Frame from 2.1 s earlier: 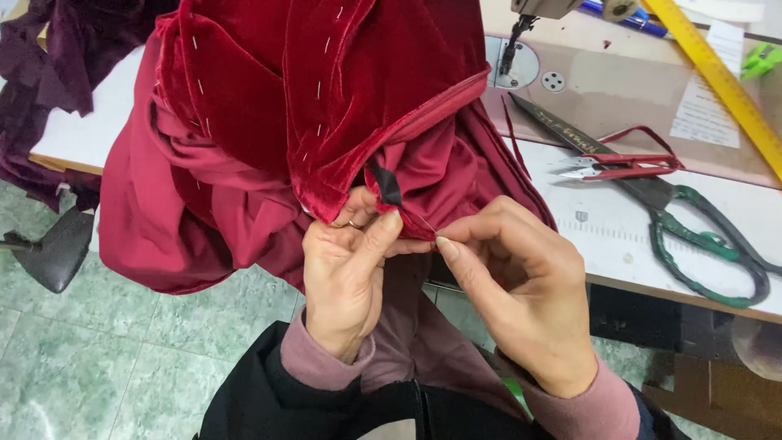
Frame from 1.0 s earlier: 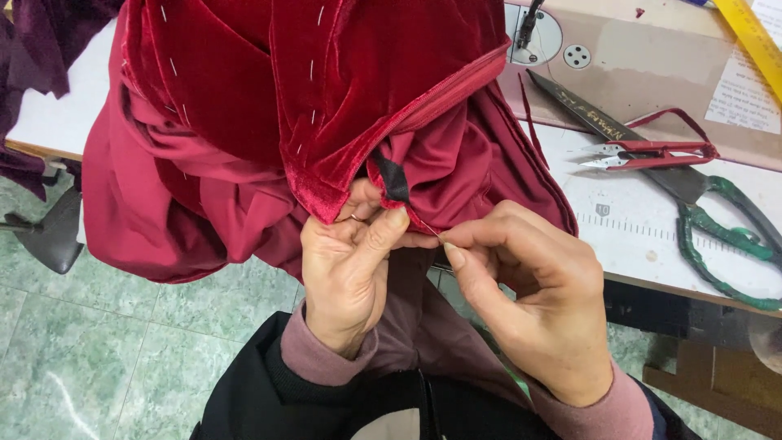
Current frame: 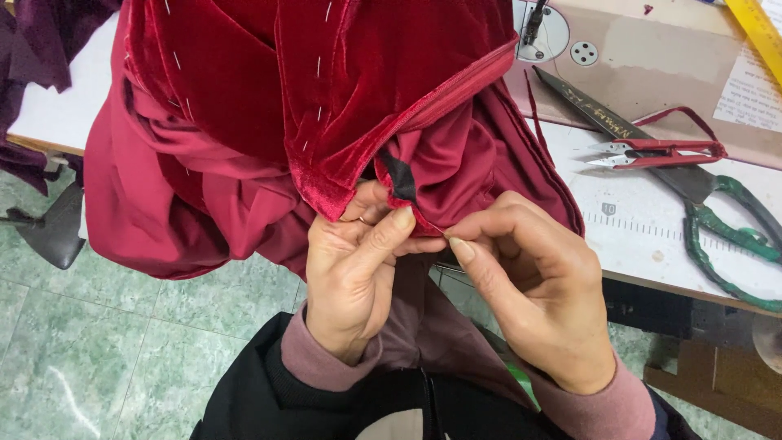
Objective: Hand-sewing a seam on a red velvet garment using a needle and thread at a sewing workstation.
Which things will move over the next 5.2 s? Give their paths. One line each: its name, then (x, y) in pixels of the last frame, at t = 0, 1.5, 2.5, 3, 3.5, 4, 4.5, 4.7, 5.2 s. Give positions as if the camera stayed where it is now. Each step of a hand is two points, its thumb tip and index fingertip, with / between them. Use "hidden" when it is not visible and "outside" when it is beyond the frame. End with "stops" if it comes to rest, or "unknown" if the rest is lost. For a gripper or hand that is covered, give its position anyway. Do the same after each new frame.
sewing needle with thread: (436, 229) (421, 234) hidden hidden (425, 229) (424, 237) (427, 237) stops
left hand: (407, 217)/(399, 197) (420, 230)/(409, 207) (382, 205)/(368, 190) (394, 218)/(388, 199) (399, 217)/(390, 194) (396, 217)/(393, 195) (398, 222)/(389, 194) (399, 222)/(390, 195) (403, 226)/(397, 204)
right hand: (456, 245)/(451, 240) (443, 240)/(446, 236) (740, 225)/(733, 273) (481, 245)/(485, 255) (441, 250)/(438, 251) (441, 257)/(437, 257) (446, 256)/(440, 263) (446, 254)/(440, 262) (450, 259)/(444, 266)

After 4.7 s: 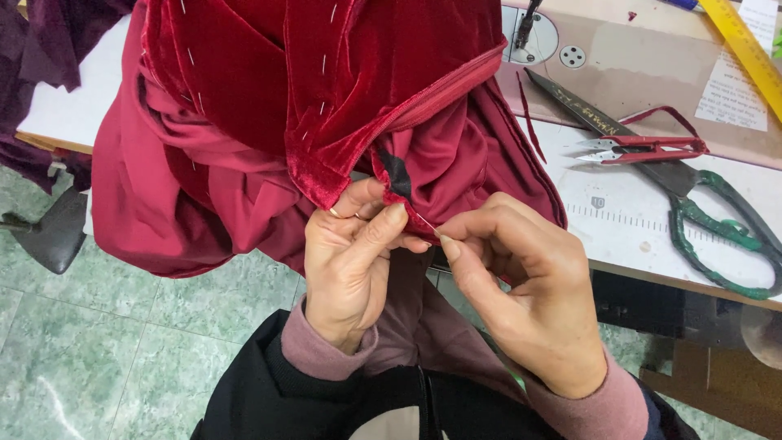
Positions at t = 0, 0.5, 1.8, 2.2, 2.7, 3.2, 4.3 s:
left hand: (400, 214)/(392, 187) (403, 216)/(398, 195) (406, 223)/(409, 200) (414, 226)/(413, 201) (417, 211)/(401, 193) (385, 198)/(373, 181) (404, 211)/(396, 184)
right hand: (445, 240)/(440, 247) (449, 244)/(444, 251) (452, 238)/(451, 246) (450, 231)/(453, 227) (425, 207)/(415, 205) outside/(709, 259) (445, 236)/(438, 238)

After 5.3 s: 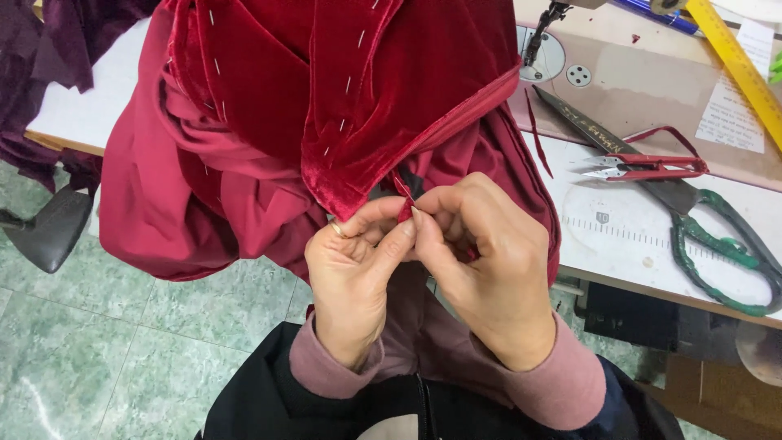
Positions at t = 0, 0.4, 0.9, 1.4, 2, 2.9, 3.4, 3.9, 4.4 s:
sewing needle with thread: (413, 205) (407, 200) (406, 197) hidden hidden (447, 189) (452, 181) (478, 175) (507, 168)
left hand: (412, 227)/(406, 207) (410, 238)/(408, 215) (409, 229)/(409, 213) (406, 224)/(407, 216) (408, 221)/(410, 210) (403, 225)/(403, 207) (408, 226)/(408, 206) (412, 227)/(412, 210) (399, 211)/(400, 198)
right hand: (419, 208)/(421, 218) (418, 222)/(420, 222) (419, 215)/(423, 220) (517, 174)/(526, 155) (465, 234)/(457, 221) (417, 218)/(418, 224) (423, 214)/(423, 221) (425, 216)/(427, 217) (492, 202)/(469, 184)

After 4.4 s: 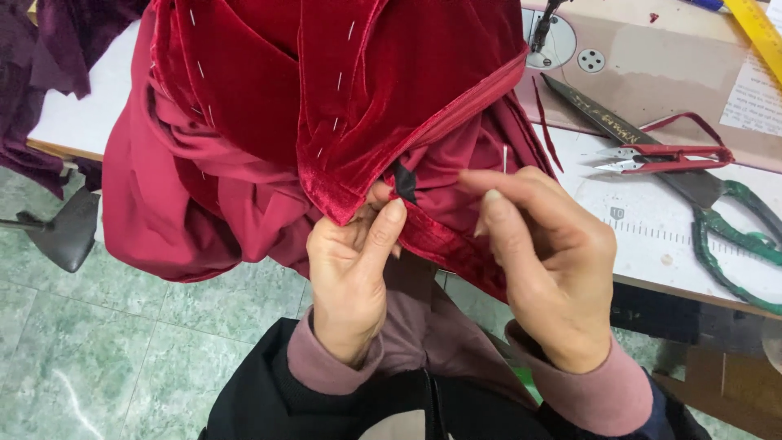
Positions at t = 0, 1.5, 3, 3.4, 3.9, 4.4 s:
sewing needle with thread: (505, 161) (505, 197) hidden (462, 182) (468, 163) hidden
left hand: (395, 209)/(396, 195) (426, 213)/(426, 202) (416, 219)/(416, 206) (414, 221)/(415, 208) (416, 218)/(420, 208) (416, 218)/(413, 201)
right hand: (490, 198)/(466, 180) (468, 241)/(472, 234) (472, 234)/(449, 227) (433, 225)/(435, 234) (434, 219)/(437, 199) (427, 212)/(436, 221)

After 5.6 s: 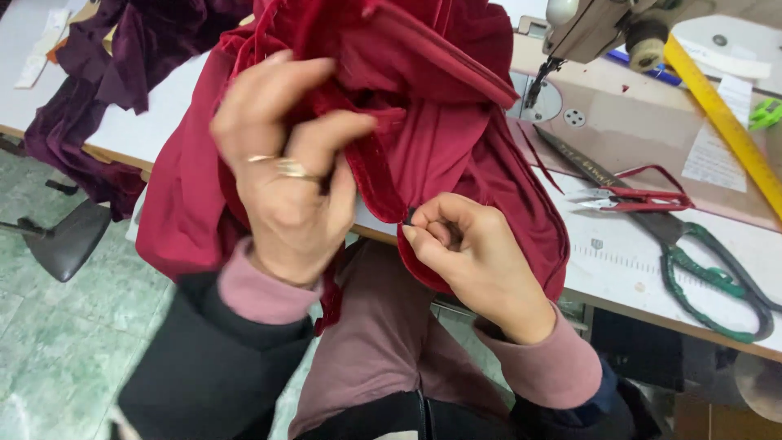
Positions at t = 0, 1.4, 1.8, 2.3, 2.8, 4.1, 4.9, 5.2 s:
red velvet garment: (360, 144) (352, 158) (354, 157) (353, 157) (355, 158) (361, 161) stops
left hand: (322, 137)/(368, 113) (380, 219)/(393, 242) (396, 222)/(401, 239) (393, 222)/(393, 236) (406, 251)/(402, 238) (408, 241)/(408, 234) stops
right hand: (408, 232)/(421, 244) (409, 242)/(416, 251) (410, 242)/(420, 253) (411, 241)/(419, 248) (413, 241)/(420, 251) (420, 245)/(422, 249) (433, 245)/(437, 244) (422, 241)/(425, 239)

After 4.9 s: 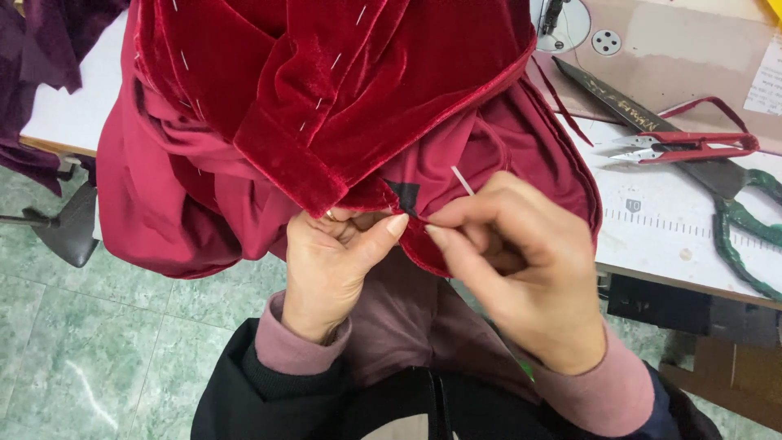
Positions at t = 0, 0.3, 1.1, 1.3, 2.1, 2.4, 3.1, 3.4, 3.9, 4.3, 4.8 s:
sewing needle with thread: (463, 182) (448, 181) hidden hidden (462, 178) (448, 176) (486, 160) hidden hidden hidden hidden
left hand: (405, 222)/(398, 214) (406, 220)/(402, 215) (407, 222)/(401, 212) (413, 228)/(400, 208) (406, 219)/(396, 213) (409, 220)/(402, 213) (407, 218)/(390, 210) (403, 218)/(394, 208) (401, 213)/(388, 215) (396, 207)/(386, 212) (397, 204)/(372, 210)
right hand: (431, 227)/(435, 225) (416, 221)/(420, 219) (414, 214)/(421, 223) (417, 211)/(424, 219) (429, 219)/(434, 220) (420, 218)/(425, 223) (488, 192)/(448, 183) (502, 200)/(482, 139) (489, 220)/(480, 218) (594, 228)/(579, 223) (574, 349)/(548, 304)

